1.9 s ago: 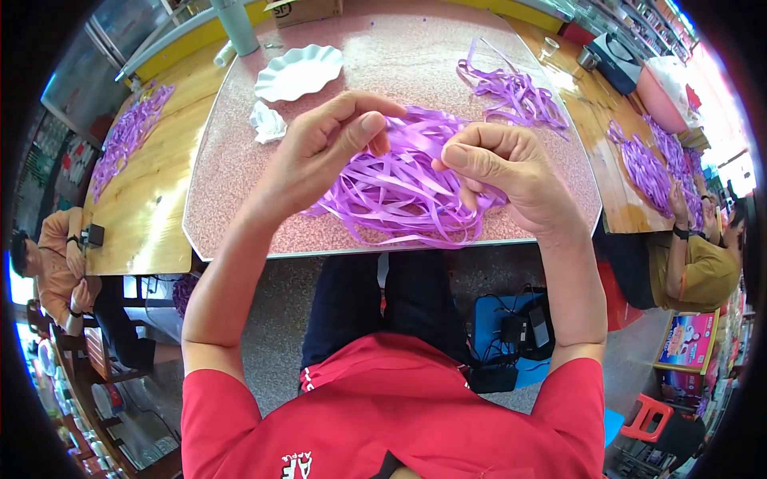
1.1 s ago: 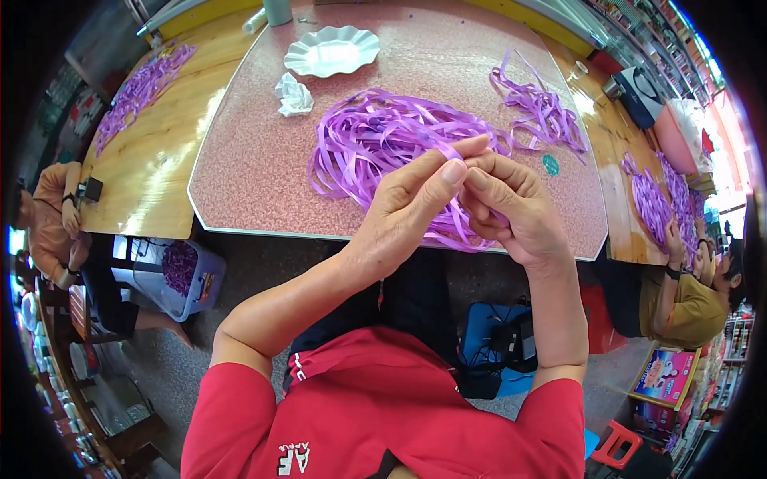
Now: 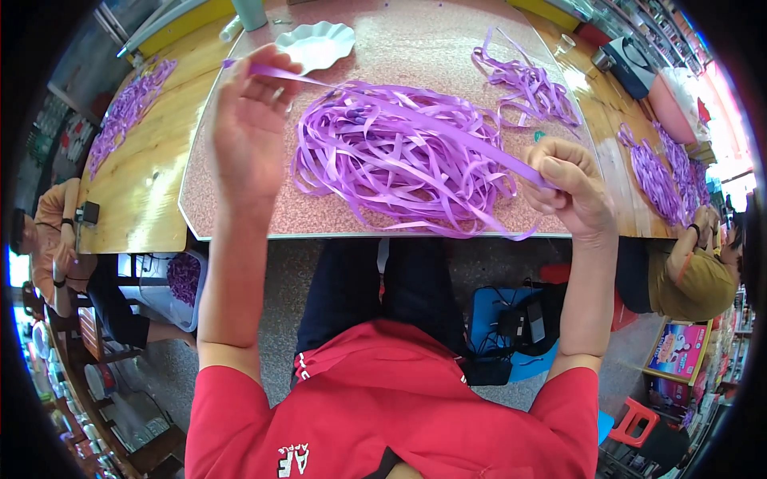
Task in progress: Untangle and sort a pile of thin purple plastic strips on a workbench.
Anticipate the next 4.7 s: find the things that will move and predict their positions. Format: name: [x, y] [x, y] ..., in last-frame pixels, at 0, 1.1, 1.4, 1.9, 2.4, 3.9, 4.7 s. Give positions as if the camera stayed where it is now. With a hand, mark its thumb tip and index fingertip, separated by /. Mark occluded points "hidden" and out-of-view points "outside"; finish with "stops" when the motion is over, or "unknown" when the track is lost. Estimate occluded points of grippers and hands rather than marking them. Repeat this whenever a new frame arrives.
thin purple strip: [461, 138] [404, 160] [361, 147] [377, 120] [427, 125] [467, 186] [456, 157]
left hand: [233, 70]/[271, 51] [262, 92]/[297, 79] [305, 105]/[351, 89] [275, 127]/[309, 94] [216, 121]/[243, 98] [456, 188]/[463, 172] [439, 170]/[445, 180]
right hand: [547, 160]/[539, 177] [549, 170]/[545, 156] [365, 169]/[320, 179] [418, 105]/[390, 97] [581, 152]/[559, 140] [480, 169]/[466, 145] [477, 168]/[472, 163]

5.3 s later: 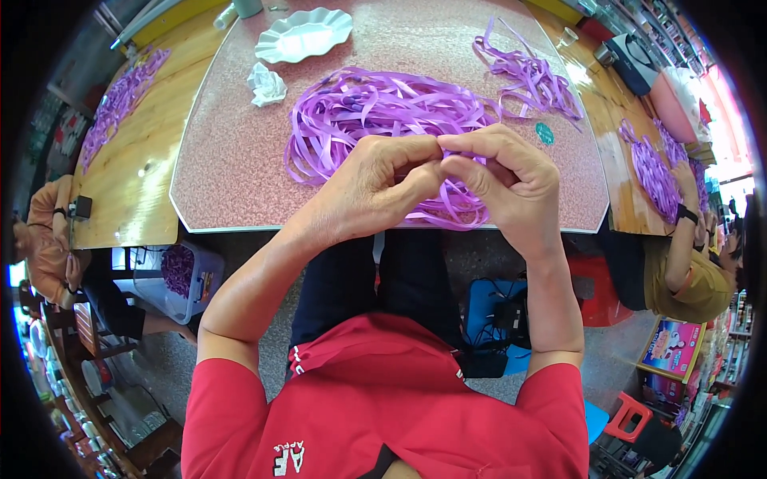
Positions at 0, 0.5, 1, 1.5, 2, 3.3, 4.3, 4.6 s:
left hand: [436, 171]/[433, 179] [433, 153]/[433, 140] [433, 148]/[436, 144] [429, 141]/[434, 139] [435, 148]/[434, 145] [440, 151]/[440, 147] [428, 161]/[435, 141] [425, 172]/[430, 154]
right hand: [452, 164]/[447, 142] [453, 151]/[451, 133] [469, 155]/[461, 135] [465, 155]/[458, 137] [455, 154]/[451, 135] [452, 161]/[452, 145] [454, 157]/[448, 167] [450, 171]/[448, 168]

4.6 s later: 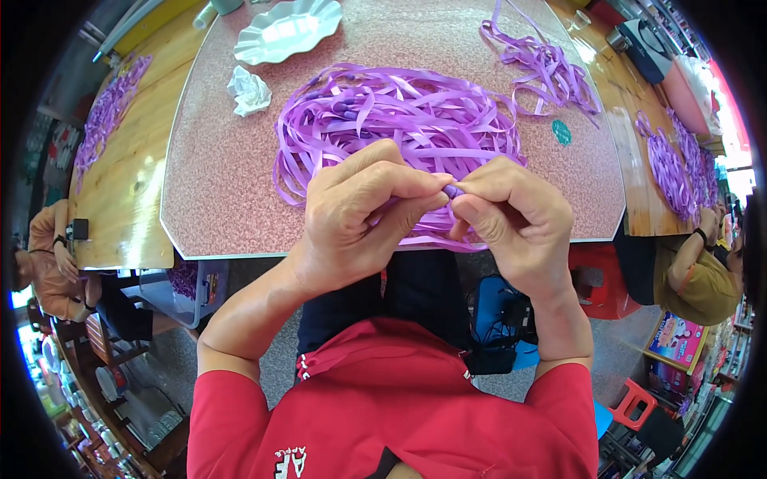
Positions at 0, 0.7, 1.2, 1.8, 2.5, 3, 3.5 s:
thin purple strip: hidden hidden hidden [635, 59] [583, 150] [568, 145] [559, 151]
left hand: [430, 202]/[437, 186] [416, 187]/[423, 169] [316, 105]/[312, 78] [413, 146]/[423, 111] [470, 153]/[474, 148] [472, 158]/[466, 137] [454, 148]/[457, 146]
right hand: [460, 205]/[458, 199] [467, 199]/[454, 195] [575, 102]/[571, 93] [649, 74]/[636, 66] [609, 160]/[600, 151] [590, 158]/[586, 152] [609, 165]/[605, 155]

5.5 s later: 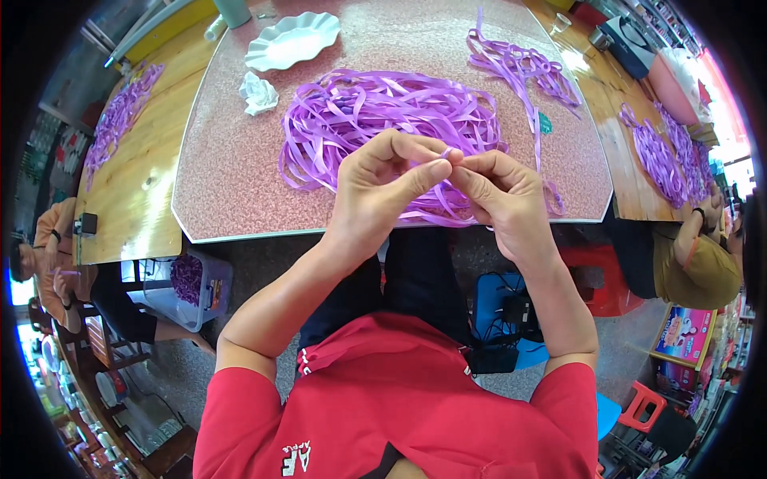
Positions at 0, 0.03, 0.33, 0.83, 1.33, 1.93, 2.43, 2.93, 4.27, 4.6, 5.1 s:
left hand: [446, 170]/[434, 162] [446, 168]/[434, 159] [438, 183]/[438, 182] [439, 160]/[443, 163] [442, 169]/[445, 155] [447, 164]/[442, 158] [447, 158]/[442, 144] [444, 155]/[441, 145] [436, 155]/[435, 139] [441, 160]/[433, 147] [445, 173]/[437, 164]
right hand: [462, 171]/[457, 166] [461, 173]/[456, 167] [462, 165]/[454, 171] [471, 167]/[470, 158] [461, 172]/[458, 164] [463, 163]/[459, 160] [474, 152]/[464, 152] [468, 153]/[459, 154] [474, 139]/[464, 148] [468, 154]/[456, 148] [464, 174]/[461, 159]

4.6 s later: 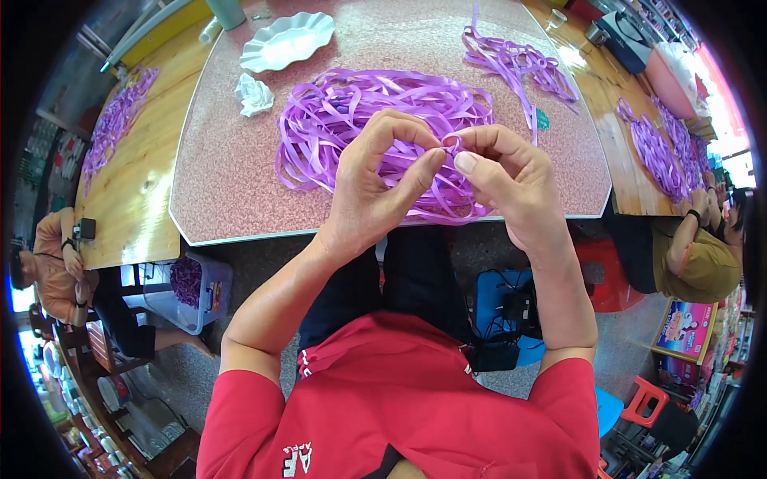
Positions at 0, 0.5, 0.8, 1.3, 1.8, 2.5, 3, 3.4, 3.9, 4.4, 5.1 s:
thin purple strip: [452, 146] [451, 161] [453, 170] [454, 173] [458, 172] [463, 189] [453, 220] [638, 174] [637, 145] [536, 158] [420, 135]
left hand: [438, 158]/[429, 145] [442, 171]/[434, 162] [445, 177]/[437, 168] [452, 183]/[443, 172] [443, 183]/[437, 175] [450, 200]/[446, 182] [434, 230]/[427, 223] [567, 205]/[579, 163] [580, 154]/[581, 107] [407, 188]/[415, 199] [405, 129]/[396, 145]
right hand: [465, 152]/[453, 146] [461, 172]/[459, 157] [464, 178]/[459, 163] [464, 175]/[462, 168] [462, 180]/[460, 166] [473, 191]/[474, 192] [478, 227]/[482, 221] [733, 154]/[708, 128] [695, 172]/[677, 155] [675, 133]/[667, 126] [444, 149]/[437, 125]

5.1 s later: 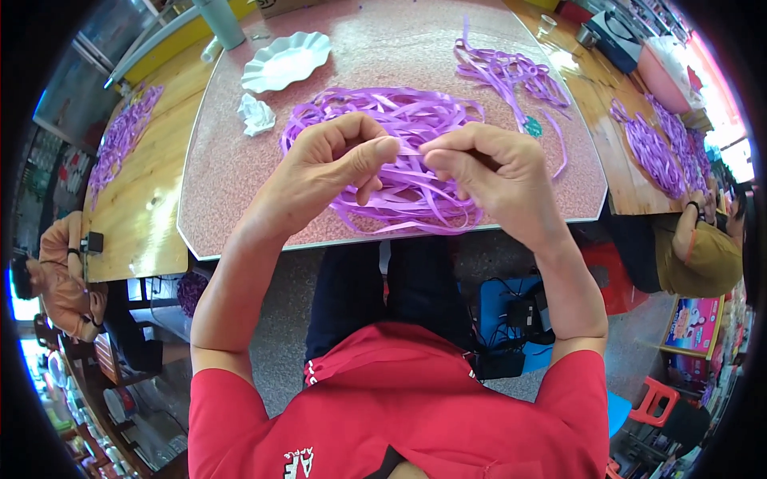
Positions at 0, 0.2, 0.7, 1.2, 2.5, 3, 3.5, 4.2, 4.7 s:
thin purple strip: [411, 150] [405, 155] [399, 169] [414, 174] [397, 166] [398, 161] [398, 170] [404, 162] [413, 168]
left hand: [396, 145]/[390, 161] [375, 154]/[375, 166] [381, 143]/[391, 174] [405, 168]/[407, 193] [387, 181]/[385, 179] [393, 183]/[388, 171] [373, 150]/[387, 152] [396, 169]/[393, 164] [402, 177]/[393, 160]
right hand: [433, 162]/[426, 139] [442, 159]/[436, 150] [422, 174]/[426, 169] [427, 175]/[426, 172] [409, 160]/[401, 167] [405, 162]/[398, 162] [413, 172]/[410, 161] [420, 166]/[419, 161] [423, 161]/[411, 169]

